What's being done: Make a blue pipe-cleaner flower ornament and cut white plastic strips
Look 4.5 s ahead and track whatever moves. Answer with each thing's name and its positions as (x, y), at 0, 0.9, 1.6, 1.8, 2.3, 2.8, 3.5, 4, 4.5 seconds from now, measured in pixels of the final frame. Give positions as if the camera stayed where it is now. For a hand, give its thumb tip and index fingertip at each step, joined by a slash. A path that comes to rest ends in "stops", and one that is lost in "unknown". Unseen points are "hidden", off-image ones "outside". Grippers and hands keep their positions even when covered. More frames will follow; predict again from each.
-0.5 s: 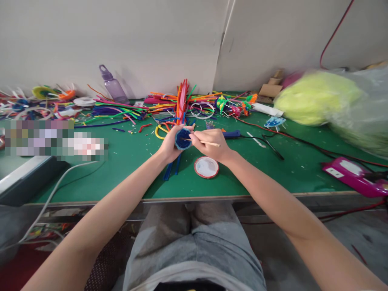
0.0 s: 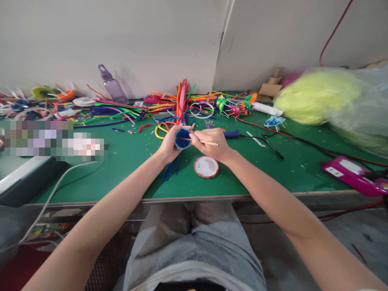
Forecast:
blue pipe-cleaner flower ornament: (182, 139) (184, 143) (181, 138) (179, 140) (187, 125) (185, 137) (179, 114) (189, 123) (189, 123)
thin wooden stick: (202, 142) (201, 141) (203, 135) (199, 135) (204, 119) (191, 127) (171, 140) (178, 142) (179, 143)
left hand: (181, 125)/(191, 128) (181, 122)/(191, 129) (175, 124)/(188, 129) (176, 130)/(187, 129) (177, 126)/(183, 126) (191, 134)/(196, 132) (178, 120)/(185, 125) (188, 130)/(187, 142) (187, 133)/(188, 145)
right hand: (191, 135)/(198, 145) (190, 136)/(194, 144) (191, 129)/(194, 143) (189, 130)/(193, 144) (200, 110)/(199, 125) unknown

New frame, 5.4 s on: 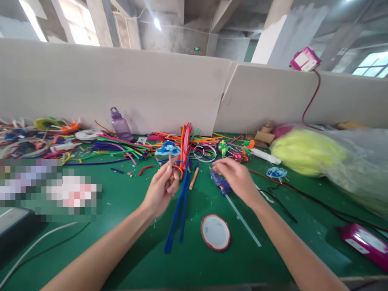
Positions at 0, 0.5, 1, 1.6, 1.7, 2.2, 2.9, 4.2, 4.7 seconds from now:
blue pipe-cleaner flower ornament: (168, 150) (173, 151) (185, 161) (189, 164) (190, 164) (188, 163) (174, 149) (187, 157) (182, 166)
thin wooden stick: (170, 173) (174, 175) (180, 181) (182, 181) (182, 181) (182, 180) (173, 169) (181, 177) (178, 189)
scissors with yellow and red handles: (176, 171) (161, 173) (201, 162) (205, 153) (202, 156) (202, 156) (225, 169) (211, 183) (209, 187)
left hand: (174, 168)/(179, 160) (177, 173)/(183, 169) (184, 180)/(190, 176) (186, 179)/(188, 174) (187, 179)/(188, 175) (187, 178)/(189, 175) (178, 173)/(182, 172) (185, 178)/(188, 180) (181, 174)/(181, 173)
right hand: (215, 165)/(213, 166) (159, 168)/(160, 165) (191, 156)/(188, 145) (195, 163)/(205, 135) (194, 165)/(206, 135) (197, 162)/(206, 137) (212, 180)/(214, 164) (208, 186)/(203, 184) (208, 189)/(201, 186)

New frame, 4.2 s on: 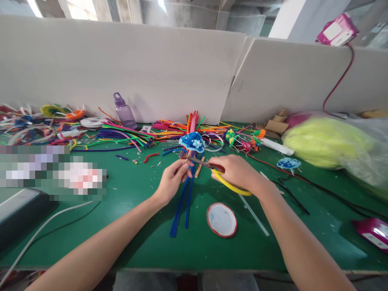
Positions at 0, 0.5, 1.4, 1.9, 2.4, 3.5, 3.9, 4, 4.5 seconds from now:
blue pipe-cleaner flower ornament: (192, 142) (187, 152) (178, 149) (184, 152) (185, 154) (191, 165) (191, 167) (191, 167) (191, 170)
thin wooden stick: (186, 163) (182, 175) (172, 199) stops
scissors with yellow and red handles: (216, 171) (215, 175) (210, 176) (199, 174) (194, 178) stops
left hand: (191, 164)/(193, 167) (187, 160)/(186, 159) (183, 156)/(181, 155) (189, 162)/(188, 167) (191, 163)/(189, 167) (191, 163)/(192, 162) (191, 164)/(189, 171) stops
right hand: (214, 173)/(208, 172) (214, 176)/(206, 173) (213, 176)/(206, 172) (200, 176)/(196, 162) (193, 176)/(192, 171) (196, 165)/(194, 166) (196, 165)/(193, 164) (196, 163)/(193, 164) (197, 164)/(191, 161)

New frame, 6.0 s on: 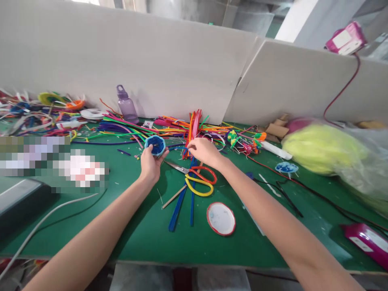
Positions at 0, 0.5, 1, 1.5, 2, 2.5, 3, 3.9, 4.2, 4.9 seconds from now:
blue pipe-cleaner flower ornament: (155, 145) (155, 146) (166, 147) (171, 147) (185, 156) (189, 162) (189, 161) (192, 164) stops
blue hot glue gun: (248, 175) (248, 175) (248, 175) (248, 175) (248, 175) (231, 172) (238, 155) (224, 170) (223, 171) (219, 172)
blue pipe cleaner: (181, 197) (183, 190) (191, 160) (233, 132) (214, 198) (209, 201) stops
blue pipe cleaner: (179, 198) (181, 192) (185, 164) (166, 205) stops
left hand: (152, 145)/(155, 144) (152, 143)/(156, 143) (159, 143)/(167, 144) (164, 144)/(172, 145) (185, 159)/(187, 156) (192, 164)/(191, 158) (190, 166)/(189, 160) (193, 171)/(188, 161) stops
right hand: (192, 149)/(187, 151) (181, 205)/(182, 211) (192, 160)/(193, 162) (226, 108)/(225, 104) (204, 157)/(201, 152) (246, 176)/(232, 167) (243, 166)/(240, 156) (232, 180)/(222, 180) (230, 181)/(222, 181) (225, 182)/(223, 183)

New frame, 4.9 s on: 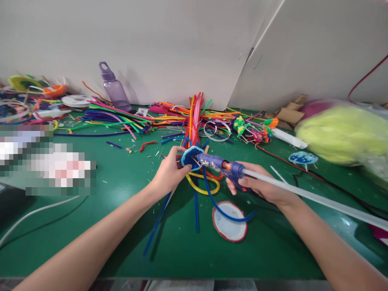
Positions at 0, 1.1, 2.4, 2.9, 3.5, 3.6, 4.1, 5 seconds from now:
blue pipe-cleaner flower ornament: (193, 158) (191, 154) (174, 146) (179, 147) (183, 151) stops
blue hot glue gun: (228, 168) (254, 167) stops
blue pipe cleaner: (214, 204) (214, 204) (214, 204) (205, 142) (190, 150) (190, 151) (190, 153) (205, 160)
left hand: (192, 167)/(187, 155) (189, 165)/(185, 152) (172, 148)/(167, 147) (176, 151)/(170, 148) (179, 155)/(174, 151) (180, 155)/(174, 151) (182, 157)/(177, 152) (184, 155)/(177, 154)
right hand: (235, 180)/(231, 180) (265, 182)/(243, 171) (201, 156)/(206, 160) (207, 147)/(207, 149) (196, 150)/(198, 155) (197, 150)/(199, 156) (197, 152)/(197, 156) (205, 161)/(197, 147)

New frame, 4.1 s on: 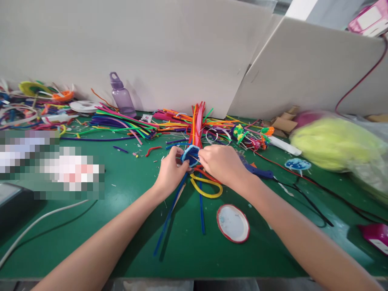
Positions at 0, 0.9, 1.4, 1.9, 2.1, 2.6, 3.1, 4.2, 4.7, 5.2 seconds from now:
blue pipe-cleaner flower ornament: (192, 156) (192, 156) (193, 157) (194, 157) (194, 157) (194, 158) (194, 158) (195, 159) (197, 163) (196, 163)
blue pipe cleaner: (198, 158) (214, 164) (244, 187) (243, 192) (242, 192) (242, 195) (242, 197) (210, 167) (218, 168) (209, 169)
left hand: (189, 161)/(184, 156) (190, 159)/(184, 158) (193, 160)/(186, 159) (193, 161)/(186, 160) (193, 161)/(186, 160) (193, 162)/(187, 160) (195, 163)/(187, 160) (194, 165)/(190, 155) (192, 166)/(192, 160) (191, 166)/(193, 159)
right hand: (203, 157)/(203, 161) (211, 165)/(203, 152) (212, 164)/(207, 161) (209, 165)/(203, 161) (209, 165)/(203, 164) (208, 163)/(203, 162) (209, 162)/(204, 162) (209, 163)/(202, 159) (210, 163)/(204, 163) (209, 165)/(204, 167)

